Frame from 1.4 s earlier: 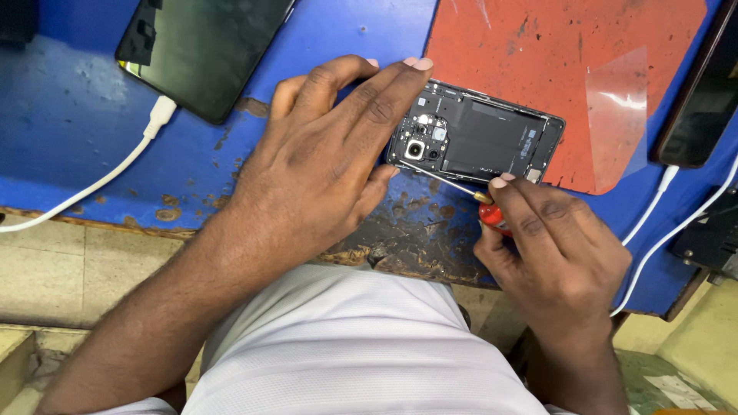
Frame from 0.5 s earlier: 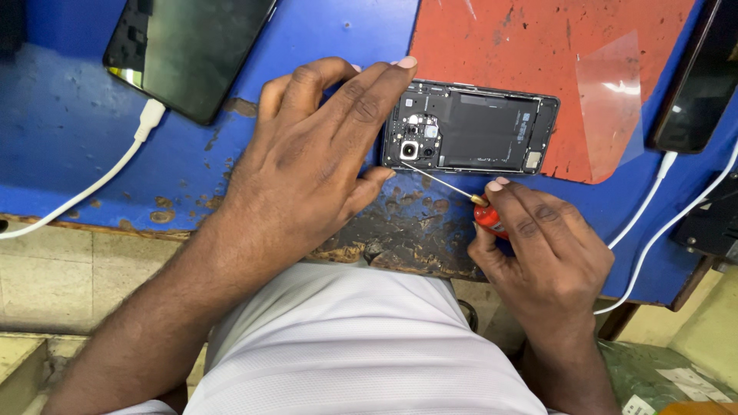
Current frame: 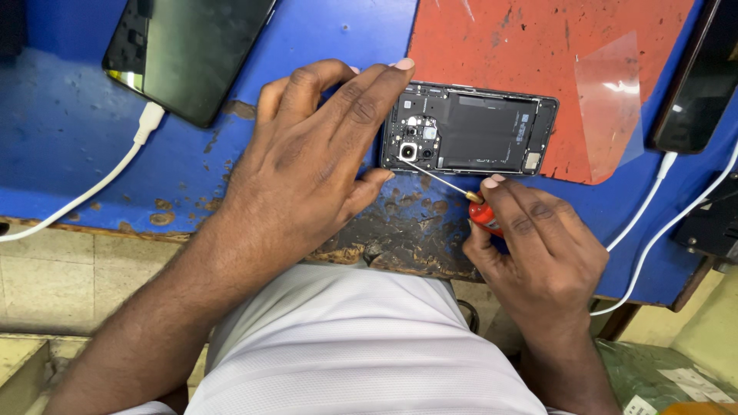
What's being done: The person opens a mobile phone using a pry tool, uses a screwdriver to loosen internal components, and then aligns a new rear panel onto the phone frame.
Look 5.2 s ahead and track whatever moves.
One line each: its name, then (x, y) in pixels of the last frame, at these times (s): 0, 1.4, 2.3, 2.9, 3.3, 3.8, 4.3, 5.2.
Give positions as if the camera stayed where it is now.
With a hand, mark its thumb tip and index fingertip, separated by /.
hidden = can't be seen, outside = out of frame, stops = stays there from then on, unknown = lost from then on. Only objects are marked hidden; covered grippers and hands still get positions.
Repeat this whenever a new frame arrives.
opened black phone with exposed internals: (467, 129) (477, 130) (574, 136) (530, 133) (527, 132) (521, 130) stops
red glue tube with needle tip: (484, 216) (511, 228) (617, 255) (599, 235) (593, 232) (589, 232) (587, 234) (584, 236)
left hand: (391, 185)/(400, 72) (392, 184)/(406, 68) (465, 148)/(621, 95) (440, 164)/(540, 62) (435, 165)/(535, 62) (430, 161)/(528, 59) (423, 158)/(520, 57) (427, 157)/(522, 59)
right hand: (481, 213)/(494, 180) (496, 226)/(517, 190) (590, 245)/(636, 224) (578, 232)/(618, 204) (575, 227)/(611, 199) (573, 225)/(604, 200) (573, 225)/(606, 202) (570, 228)/(597, 207)

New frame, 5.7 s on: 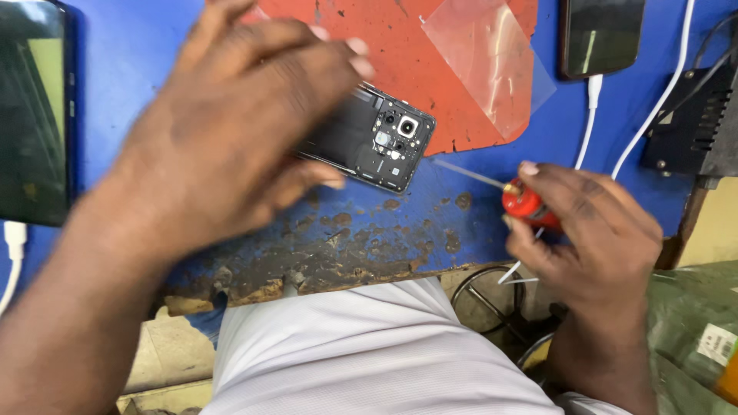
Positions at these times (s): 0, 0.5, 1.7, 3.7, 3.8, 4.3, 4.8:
opened black phone with exposed internals: (341, 124) (341, 124) (328, 118) (292, 136) (291, 137) (278, 133) (279, 136)
red glue tube with needle tip: (529, 206) (466, 263) (482, 232) (409, 220) (406, 220) (379, 213) (350, 208)
left hand: (322, 170)/(356, 76) (349, 190)/(328, 199) (256, 148)/(271, 39) (207, 116)/(243, 32) (207, 111)/(243, 34) (208, 116)/(235, 37) (198, 120)/(225, 29)
right hand: (510, 204)/(529, 166) (444, 275)/(450, 229) (482, 233)/(482, 196) (416, 213)/(409, 178) (414, 213)/(405, 179) (388, 206)/(372, 170) (362, 202)/(338, 162)

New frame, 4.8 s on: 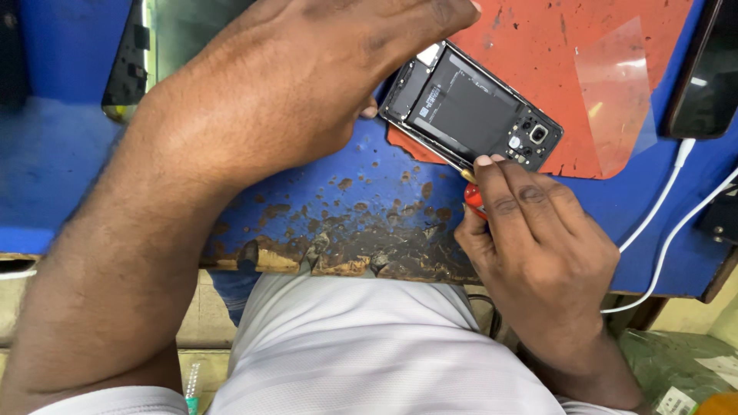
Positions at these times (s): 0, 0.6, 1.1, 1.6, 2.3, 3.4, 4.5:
opened black phone with exposed internals: (470, 115) (468, 119) (507, 121) (509, 121) (509, 122) (490, 115) (488, 114)
red glue tube with needle tip: (475, 199) (523, 221) (501, 262) (488, 280) (483, 262) (492, 229) (491, 230)
left hand: (366, 79)/(458, 4) (377, 113)/(456, 21) (423, 198)/(449, 94) (426, 194)/(448, 98) (426, 193)/(444, 99) (420, 219)/(441, 162) (397, 211)/(432, 160)
right hand: (482, 197)/(488, 154) (496, 220)/(529, 174) (487, 263)/(511, 230) (467, 283)/(496, 245) (461, 263)/(491, 226) (484, 228)/(502, 189) (482, 229)/(501, 191)

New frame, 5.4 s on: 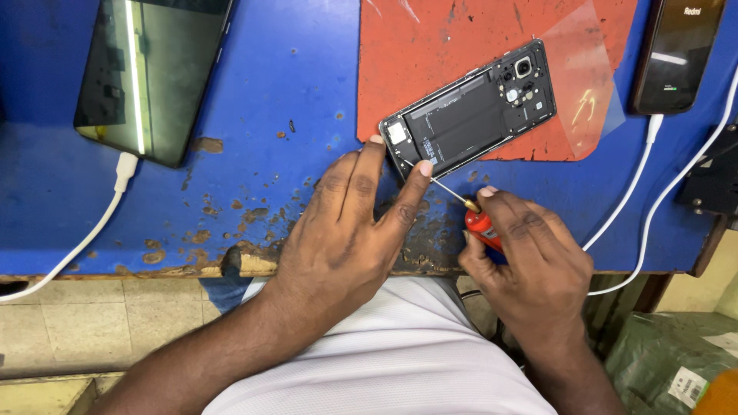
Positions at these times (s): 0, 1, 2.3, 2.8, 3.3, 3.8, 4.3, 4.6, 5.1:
red glue tube with needle tip: (483, 228) (464, 219) (462, 219) (465, 218) stops
left hand: (385, 211)/(420, 162) (409, 217)/(419, 146) (404, 214)/(418, 145) (408, 213)/(423, 146) (406, 214)/(422, 150) stops
right hand: (472, 228)/(488, 189) (450, 224)/(470, 179) (452, 222)/(471, 179) (453, 222)/(473, 177) (453, 224)/(471, 179) (454, 224)/(469, 180) (459, 225)/(479, 180) stops

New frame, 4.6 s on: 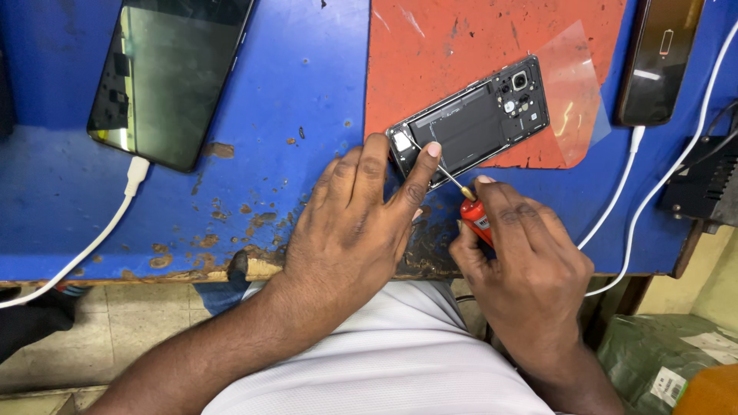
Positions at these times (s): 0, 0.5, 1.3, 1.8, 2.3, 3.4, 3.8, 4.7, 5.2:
red glue tube with needle tip: (476, 219) (475, 220) (471, 218) (470, 219) (470, 221) (471, 225) (472, 226) (471, 228) (460, 249)
left hand: (409, 212)/(431, 150) (409, 214)/(429, 148) (405, 214)/(427, 149) (403, 213)/(426, 151) (400, 213)/(425, 154) (393, 217)/(426, 160) (392, 216)/(429, 164) (392, 217)/(427, 163) (370, 237)/(367, 219)
right hand: (466, 224)/(486, 179) (466, 223)/(483, 179) (460, 221)/(479, 178) (459, 222)/(476, 179) (459, 223)/(477, 183) (460, 228)/(477, 186) (461, 229)/(477, 187) (462, 228)/(478, 190) (460, 251)/(461, 219)

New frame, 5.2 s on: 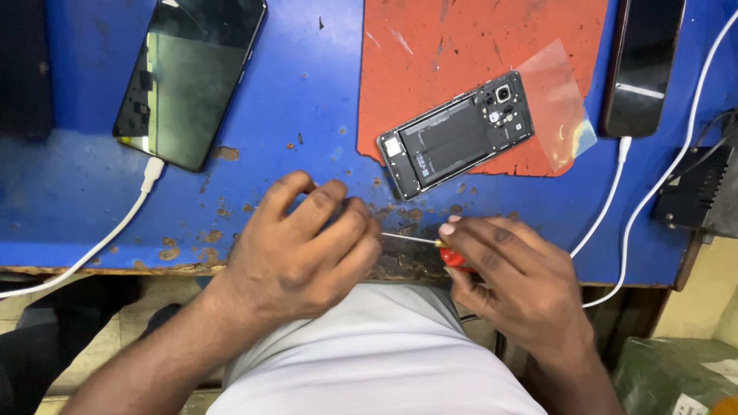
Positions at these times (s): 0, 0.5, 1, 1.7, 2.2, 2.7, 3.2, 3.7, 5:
opened black phone with exposed internals: (455, 135) (455, 135) (454, 137) (452, 136) (453, 136) (454, 136) (453, 134) (455, 132) (444, 147)
red glue tube with needle tip: (453, 256) (492, 237) (459, 223) (457, 223) (455, 223) (454, 225) (454, 225) (454, 227) (463, 218)
left hand: (366, 241)/(362, 225) (288, 202)/(294, 191) (389, 206)/(399, 148) (382, 208)/(402, 156) (380, 208)/(400, 160) (380, 206)/(400, 160) (378, 206)/(398, 160) (373, 208)/(398, 161) (370, 209)/(392, 166)
right hand: (454, 258)/(453, 225) (471, 240)/(488, 201) (449, 227)/(463, 188) (445, 226)/(461, 189) (446, 226)/(459, 189) (445, 226)/(458, 189) (444, 228)/(457, 191) (443, 228)/(457, 192) (445, 226)/(458, 180)

